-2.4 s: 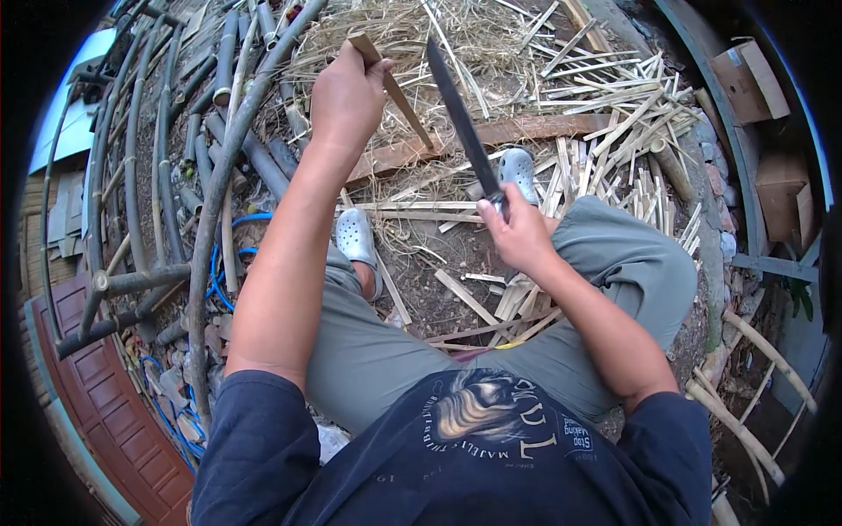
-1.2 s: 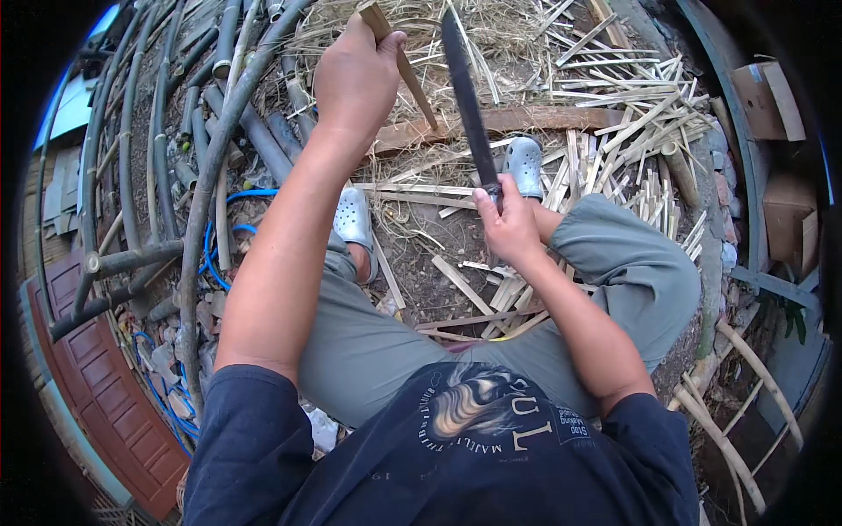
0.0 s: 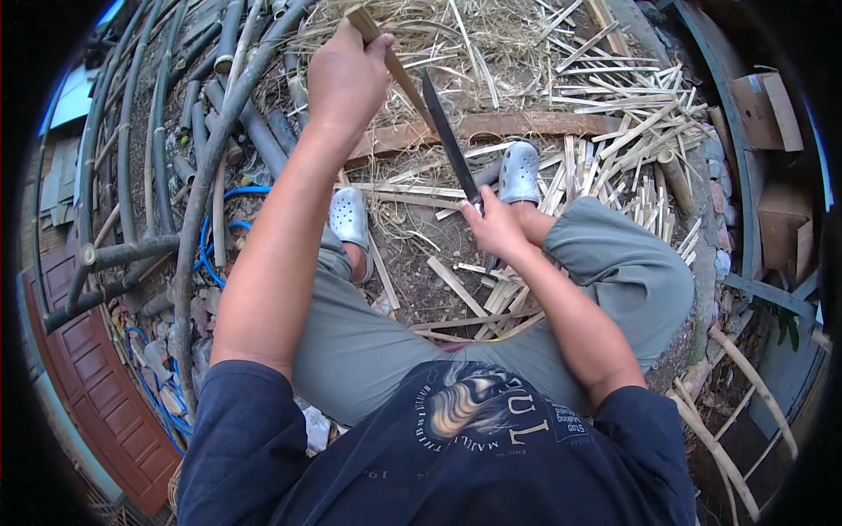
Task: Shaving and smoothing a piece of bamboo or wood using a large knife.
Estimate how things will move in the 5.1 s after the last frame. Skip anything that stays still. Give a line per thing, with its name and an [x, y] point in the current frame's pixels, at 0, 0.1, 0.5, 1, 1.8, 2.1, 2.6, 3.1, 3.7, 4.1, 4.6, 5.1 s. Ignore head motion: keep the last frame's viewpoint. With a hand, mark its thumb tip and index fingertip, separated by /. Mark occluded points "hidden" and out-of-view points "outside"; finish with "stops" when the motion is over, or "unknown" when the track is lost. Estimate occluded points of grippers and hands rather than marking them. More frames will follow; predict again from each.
large knife: [457, 160] [457, 163] [465, 125] [458, 161] [455, 165] [456, 168] [463, 139] [465, 178] [462, 179] [459, 177] [449, 161] [458, 149]
long shaved bamboo strip: [401, 75] [394, 78] [396, 73] [399, 75] [401, 88] [398, 78] [396, 70] [396, 77] [393, 84] [391, 93] stops
left hand: [390, 33]/[369, 37] [385, 34]/[365, 38] [388, 35]/[365, 39] [391, 33]/[370, 37] [391, 41]/[370, 46] [393, 34]/[371, 39] [387, 29]/[366, 34] [388, 34]/[367, 39] [376, 40]/[362, 44] [368, 53]/[370, 49] [370, 61]/[377, 59] [366, 65]/[374, 63]
right hand: [464, 198]/[478, 197] [466, 199]/[478, 197] [468, 187]/[481, 185] [467, 199]/[480, 195] [463, 206]/[476, 200] [465, 207]/[478, 199] [467, 195]/[480, 191] [473, 212]/[486, 206] [474, 220]/[485, 212] [464, 214]/[475, 208] [454, 208]/[466, 201] [462, 200]/[476, 195]

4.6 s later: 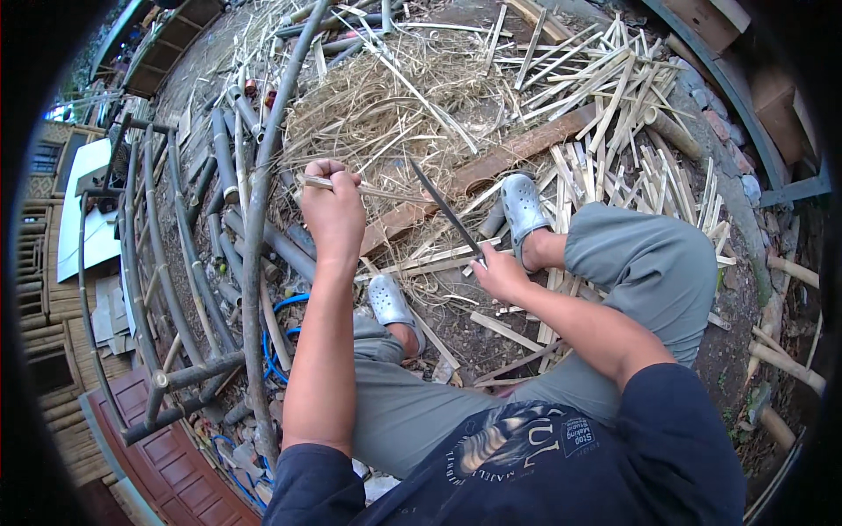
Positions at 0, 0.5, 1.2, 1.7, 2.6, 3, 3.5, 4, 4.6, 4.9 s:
large knife: [455, 221] [459, 207] [463, 215] [463, 225] [469, 222] [474, 230] [475, 229] [530, 135] [542, 162] [542, 143]
long shaved bamboo strip: [372, 192] [368, 194] [375, 197] [369, 202] [370, 200] [368, 203] [369, 198] [390, 122] [523, 196] [517, 163]
left hand: [337, 172]/[343, 167] [337, 177]/[342, 171] [339, 184]/[347, 177] [338, 183]/[345, 176] [338, 186]/[344, 178] [335, 188]/[341, 180] [329, 179]/[336, 172] [307, 160]/[311, 151] [526, 311]/[530, 304] [510, 313]/[546, 298]
right hand: [475, 262]/[485, 251] [480, 252]/[492, 242] [480, 251]/[493, 239] [482, 256]/[492, 243] [489, 257]/[498, 243] [495, 258]/[502, 245] [494, 260]/[504, 247] [518, 143]/[514, 157] [529, 161]/[518, 173] [524, 182]/[532, 177]

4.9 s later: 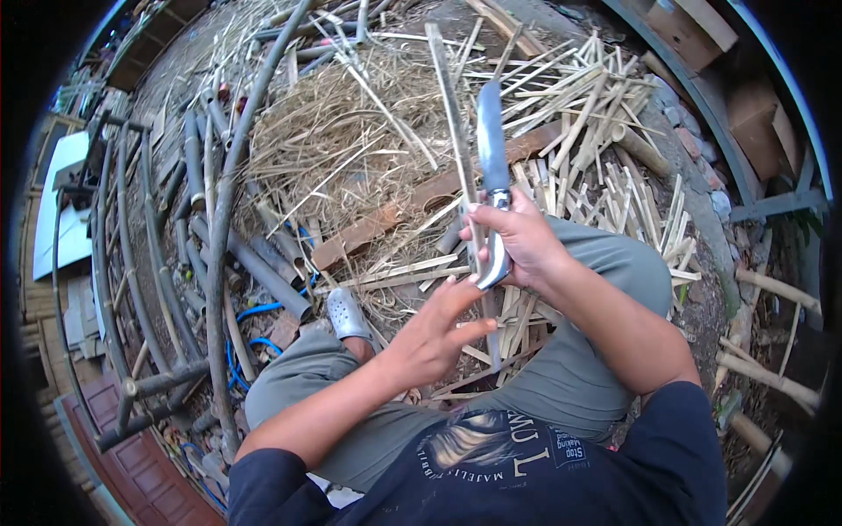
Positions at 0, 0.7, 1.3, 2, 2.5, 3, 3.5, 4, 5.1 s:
large knife: [493, 164] [414, 228] [424, 183] [457, 169] [452, 177] [458, 191] [455, 164] [483, 136] [455, 176]
long shaved bamboo strip: [467, 184] [371, 244] [408, 259] [342, 231] [332, 219] [328, 213] [336, 211] [332, 211] [331, 217]
left hand: [458, 332]/[490, 320] [310, 192]/[322, 184] [400, 231]/[401, 214] [316, 196]/[318, 180] [300, 200]/[300, 190] [291, 191]/[284, 177] [293, 191]/[287, 176] [286, 191]/[280, 174] [297, 181]/[294, 171]
right hand: [473, 204]/[483, 197] [433, 286]/[442, 266] [415, 246]/[427, 215] [441, 214]/[453, 195] [458, 181]/[459, 203] [451, 205]/[459, 213] [452, 192]/[462, 195] [476, 167]/[485, 167] [456, 229]/[465, 223]

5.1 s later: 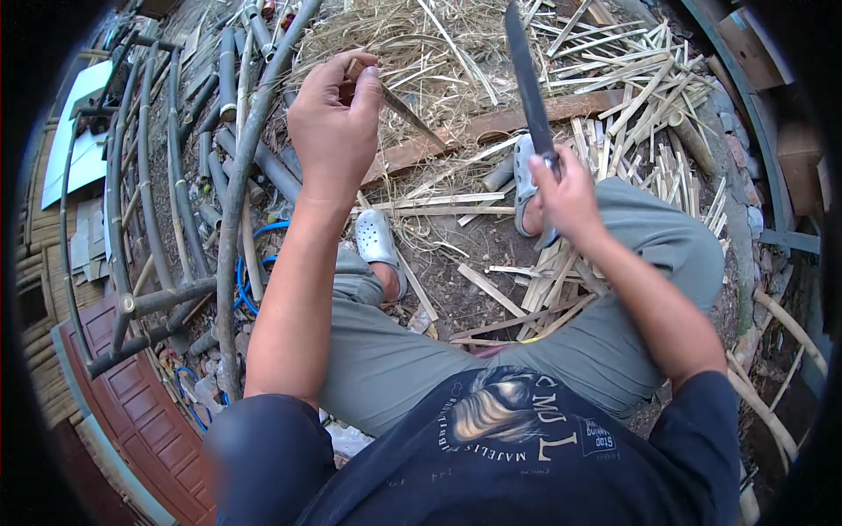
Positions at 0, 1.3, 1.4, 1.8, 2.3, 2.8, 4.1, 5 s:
large knife: [533, 105] [457, 172] [456, 171] [477, 184] [458, 177] [430, 167] [554, 147] [499, 122]
long shaved bamboo strip: [403, 112] [406, 110] [386, 110] [403, 112] [396, 108] [388, 110] [424, 50] [488, 45]
left hand: [371, 67]/[368, 57] [357, 75]/[359, 71] [336, 80]/[339, 77] [338, 79]/[338, 75] [346, 75]/[347, 74] [332, 70]/[333, 70] [240, 84]/[247, 76] [315, 83]/[323, 80]
right hand: [527, 157]/[533, 155] [475, 225]/[482, 209] [482, 223]/[488, 208] [487, 225]/[491, 210] [478, 228]/[486, 212] [457, 229]/[465, 209] [556, 160]/[556, 169] [534, 202]/[529, 195]

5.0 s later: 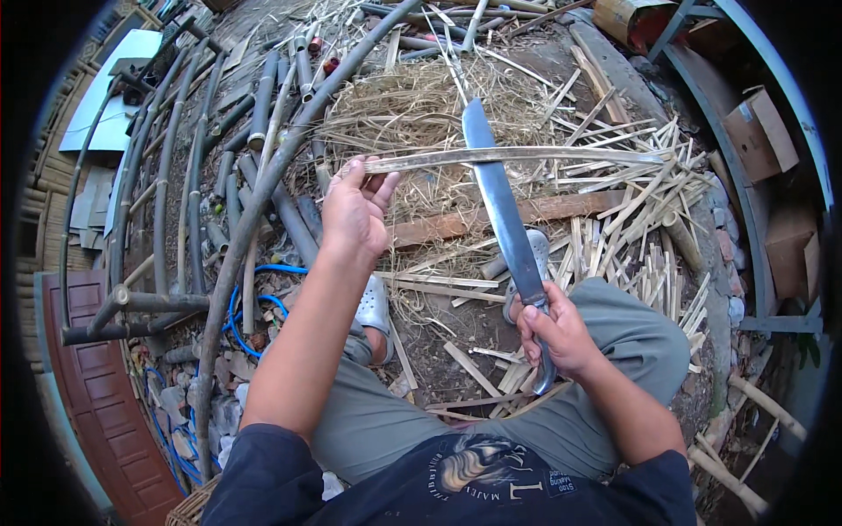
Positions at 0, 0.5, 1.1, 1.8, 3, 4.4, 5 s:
large knife: [509, 230] [539, 234] [558, 236] [558, 237] [570, 239] [601, 286] [632, 281]
long shaved bamboo strip: [513, 154] [510, 150] [504, 150] [500, 151] [493, 151] hidden [579, 132]
left hand: [356, 156]/[363, 153] [351, 159]/[361, 157] [348, 161]/[356, 159] [345, 163]/[351, 161] [332, 161]/[340, 165] [329, 150]/[340, 153] [368, 147]/[376, 141]
right hand: [526, 305]/[523, 297] [529, 308]/[526, 298] [534, 311]/[528, 299] [534, 309]/[529, 298] [537, 305]/[532, 297] [542, 283]/[540, 295] [564, 274]/[556, 281]

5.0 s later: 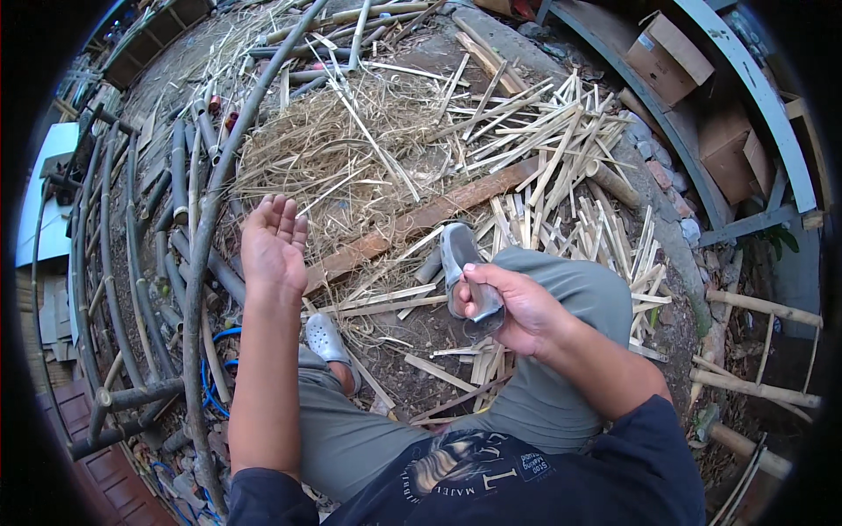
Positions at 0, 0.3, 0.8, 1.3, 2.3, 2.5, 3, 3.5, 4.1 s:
large knife: [467, 266] [498, 133] [500, 173] [492, 170] stops
long shaved bamboo strip: [492, 110] [492, 110] [492, 110] [492, 110] [492, 110] [492, 110] [492, 110] [441, 116] [535, 124]
flat bamboo strip: [484, 100] [484, 100] [484, 100] [478, 93] [409, 147] [362, 205] [301, 200] [345, 197] [394, 221]
left hand: [261, 202]/[268, 194] [269, 211]/[277, 204] [230, 249]/[249, 231] [228, 226]/[248, 220] [372, 269]/[358, 242] [390, 256]/[381, 212] [333, 270]/[322, 267] [324, 271]/[315, 270] [360, 287]/[345, 294]
right hand: [471, 263]/[466, 271] [508, 166]/[508, 160] [513, 228]/[520, 211] [471, 137]/[483, 142] [445, 141]/[461, 164] [383, 210]/[403, 238] [415, 189]/[420, 189] [425, 168]/[426, 158] [540, 138]/[544, 119]

